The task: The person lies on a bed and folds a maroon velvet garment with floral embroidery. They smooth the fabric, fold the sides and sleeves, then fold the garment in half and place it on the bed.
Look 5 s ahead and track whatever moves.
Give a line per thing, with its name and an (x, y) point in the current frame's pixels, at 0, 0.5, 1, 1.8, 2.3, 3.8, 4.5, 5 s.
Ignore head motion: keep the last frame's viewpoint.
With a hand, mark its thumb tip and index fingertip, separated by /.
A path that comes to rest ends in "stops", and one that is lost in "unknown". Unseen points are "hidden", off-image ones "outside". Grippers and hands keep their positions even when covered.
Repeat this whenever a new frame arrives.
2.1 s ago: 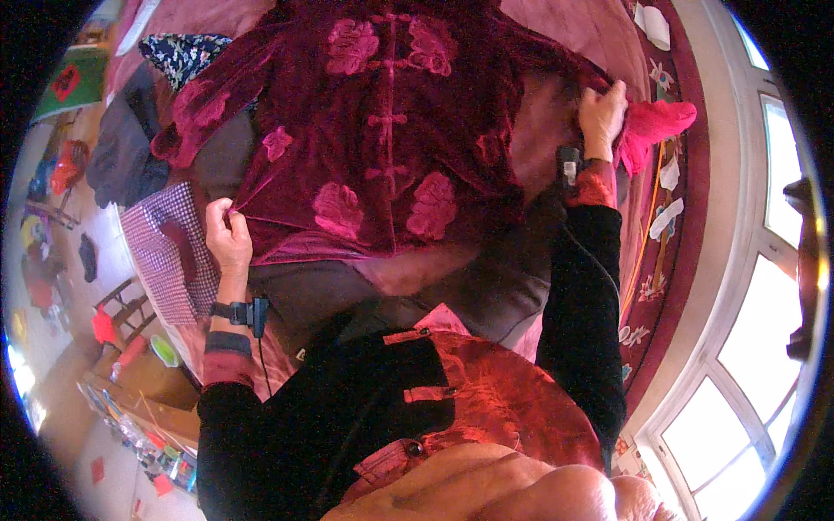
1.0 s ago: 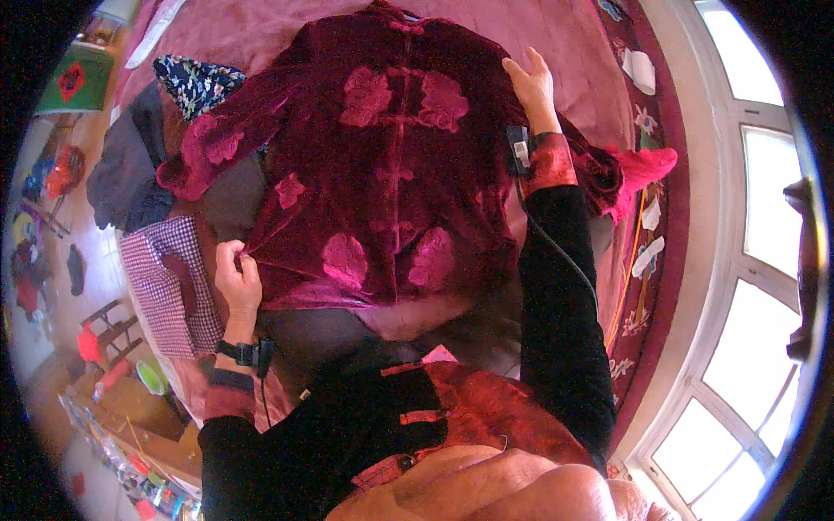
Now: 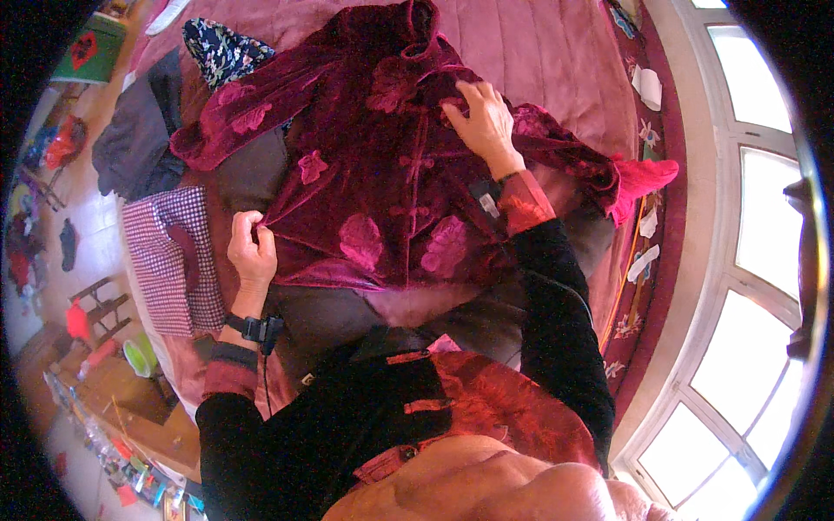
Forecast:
maroon velvet jacket with floral embroidery: (397, 159) (372, 155) (384, 195) (404, 185) (399, 188) (419, 200) (429, 200) (408, 192)
left hand: (260, 225)/(259, 216) (264, 225)/(261, 216) (267, 211)/(262, 203) (354, 184)/(335, 193) (356, 177)/(341, 178) (375, 245)/(375, 239) (363, 245)/(370, 237) (376, 256)/(374, 248)
right hand: (445, 108)/(461, 78) (437, 69)/(448, 51) (454, 244)/(434, 228) (466, 220)/(487, 211) (466, 208)/(479, 198) (513, 215)/(513, 213) (507, 229)/(511, 207) (515, 226)/(510, 218)

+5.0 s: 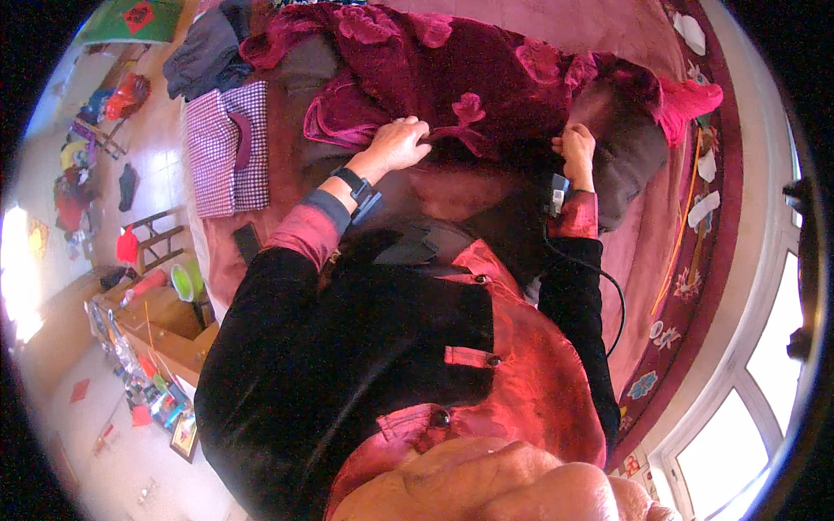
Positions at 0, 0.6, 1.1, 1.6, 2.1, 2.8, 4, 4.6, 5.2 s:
maroon velvet jacket with floral embroidery: (456, 85) (465, 86) (467, 78) (465, 78) (477, 74) (481, 71) (486, 81) (485, 82) (458, 72)
left hand: (423, 141)/(421, 133) (373, 93)/(366, 82) (427, 74)/(421, 49) (401, 79)/(378, 54) (457, 124)/(446, 75) (457, 129)/(446, 77) (461, 123)/(449, 73) unknown
right hand: (565, 130)/(560, 123) (539, 130)/(554, 121) (516, 86)/(535, 68) (531, 100)/(555, 86) (519, 77)/(539, 57) (533, 47)/(538, 44) (532, 134)/(537, 114) (528, 147)/(529, 128) (486, 115)/(510, 86)

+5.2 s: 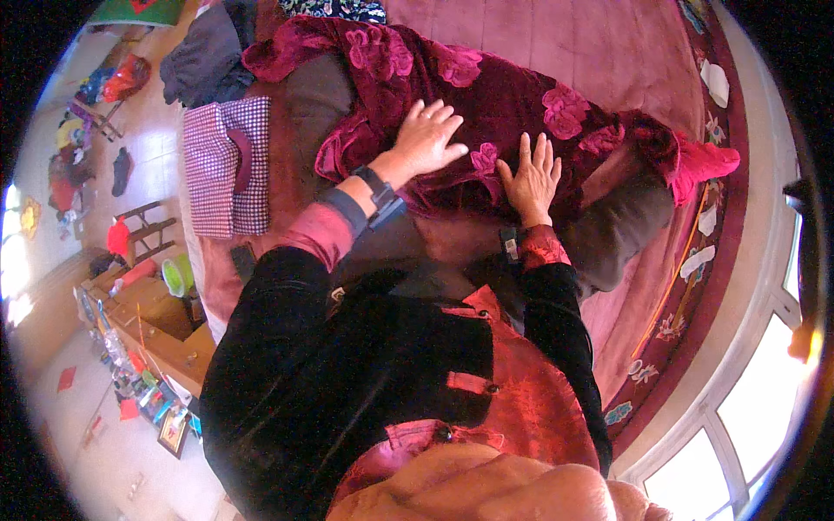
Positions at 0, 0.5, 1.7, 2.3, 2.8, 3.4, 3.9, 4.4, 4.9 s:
maroon velvet jacket with floral embroidery: (480, 120) (534, 134) (534, 134) (458, 123) (453, 127) (453, 125) (452, 125) (458, 129) (459, 126)
left hand: (461, 152)/(459, 114) (516, 214)/(545, 229) outside (397, 64)/(402, 51) (369, 64)/(373, 58) (400, 42)/(401, 27) (352, 39)/(352, 29) (416, 83)/(409, 47) (408, 87)/(406, 62)

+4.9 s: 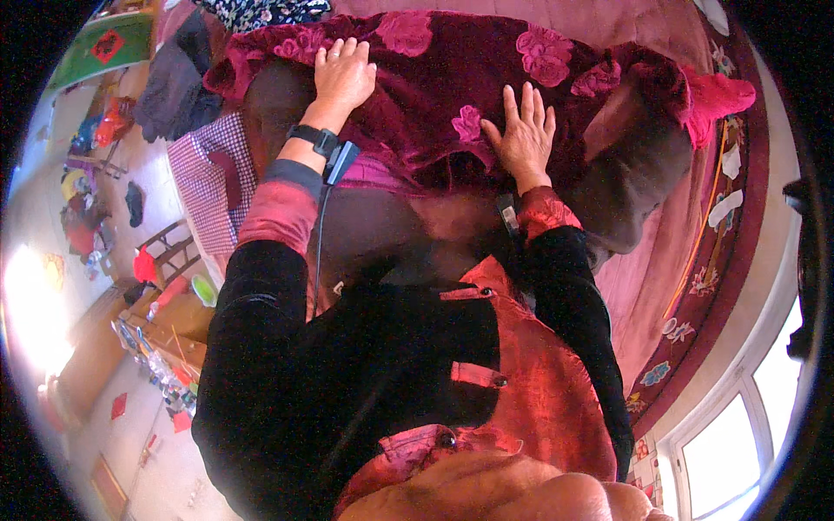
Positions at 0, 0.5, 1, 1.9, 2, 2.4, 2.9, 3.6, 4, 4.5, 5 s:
maroon velvet jacket with floral embroidery: (437, 94) (449, 92) (461, 88) (451, 97) (452, 84) (443, 53) (436, 59) (435, 67) (435, 74) (417, 83) (417, 87)
left hand: (372, 66)/(363, 42) (401, 156)/(399, 139) (402, 127)/(391, 132) (383, 85)/(391, 83) outside (339, 63)/(322, 34) (314, 124)/(287, 111) (285, 145)/(284, 137) (293, 157)/(292, 145) (295, 172)/(293, 154) (296, 173)/(291, 156)
right hand: (485, 119)/(510, 87) (547, 124)/(567, 110) (535, 132)/(540, 135) (529, 120)/(544, 88) (570, 30)/(579, 21) (584, 81)/(587, 69) (557, 125)/(587, 116) (565, 128)/(578, 119) (466, 148)/(471, 130) (406, 173)/(403, 158) (429, 165)/(429, 155)

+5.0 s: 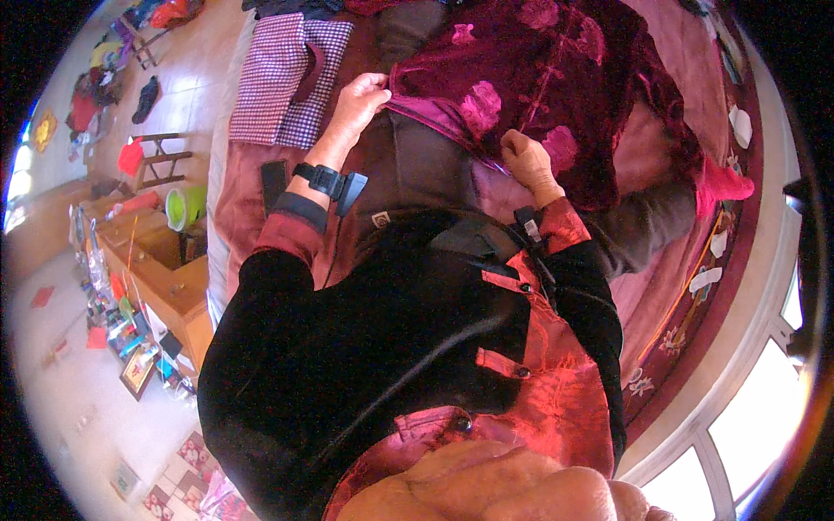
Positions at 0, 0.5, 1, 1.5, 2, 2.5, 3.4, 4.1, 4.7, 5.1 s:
maroon velvet jacket with floral embroidery: (528, 81) (535, 83) (533, 83) (535, 81) (536, 83) (532, 81) (525, 102) (527, 93) (525, 89) (521, 88)
left hand: (392, 92)/(390, 78) (402, 98)/(415, 84) (387, 93)/(397, 76) (422, 88)/(401, 69) (396, 74)/(396, 69) (369, 62)/(370, 56) (504, 158)/(506, 154) (494, 152)/(499, 146) stops
right hand: (499, 147)/(501, 140) (490, 148)/(490, 137) (507, 160)/(500, 152) (507, 163)/(501, 154) (498, 160)/(492, 152) (488, 156)/(485, 147) (618, 198)/(623, 192) (609, 177)/(614, 172) (605, 182)/(609, 168) (593, 185)/(599, 179)

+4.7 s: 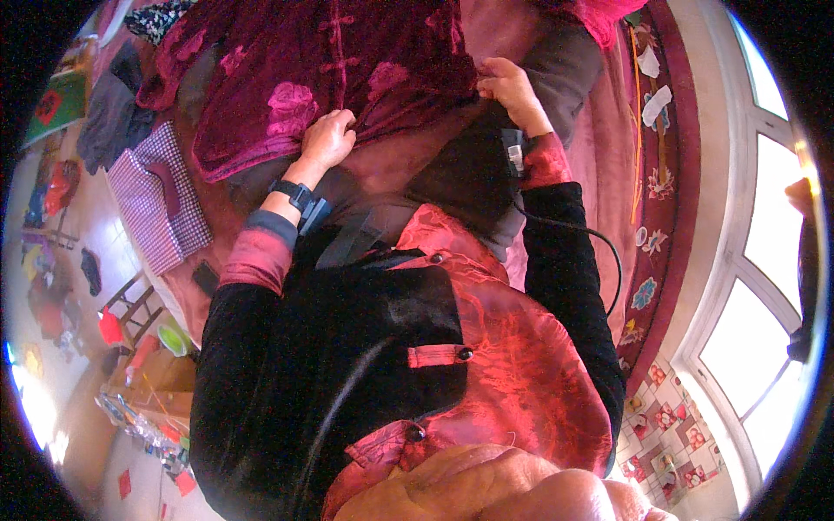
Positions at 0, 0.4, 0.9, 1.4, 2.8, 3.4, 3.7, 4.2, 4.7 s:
maroon velvet jacket with floral embroidery: (336, 55) (335, 55) (340, 55) (342, 60) (339, 25) (337, 31) (338, 30) (336, 30) (314, 34)
left hand: (353, 129)/(351, 119) (353, 129)/(352, 119) (355, 136)/(357, 128) (356, 138)/(358, 131) (356, 136)/(358, 136) (360, 143)/(358, 140) (361, 145)/(359, 140) (364, 142)/(361, 138) (219, 117)/(209, 114)
right hand: (478, 78)/(475, 61) (470, 88)/(475, 78) (489, 107)/(493, 106) (504, 103)/(507, 97) (432, 68)/(434, 54) (427, 42)/(451, 22) (419, 51)/(439, 26) (416, 62)/(429, 35) (357, 89)/(362, 55)

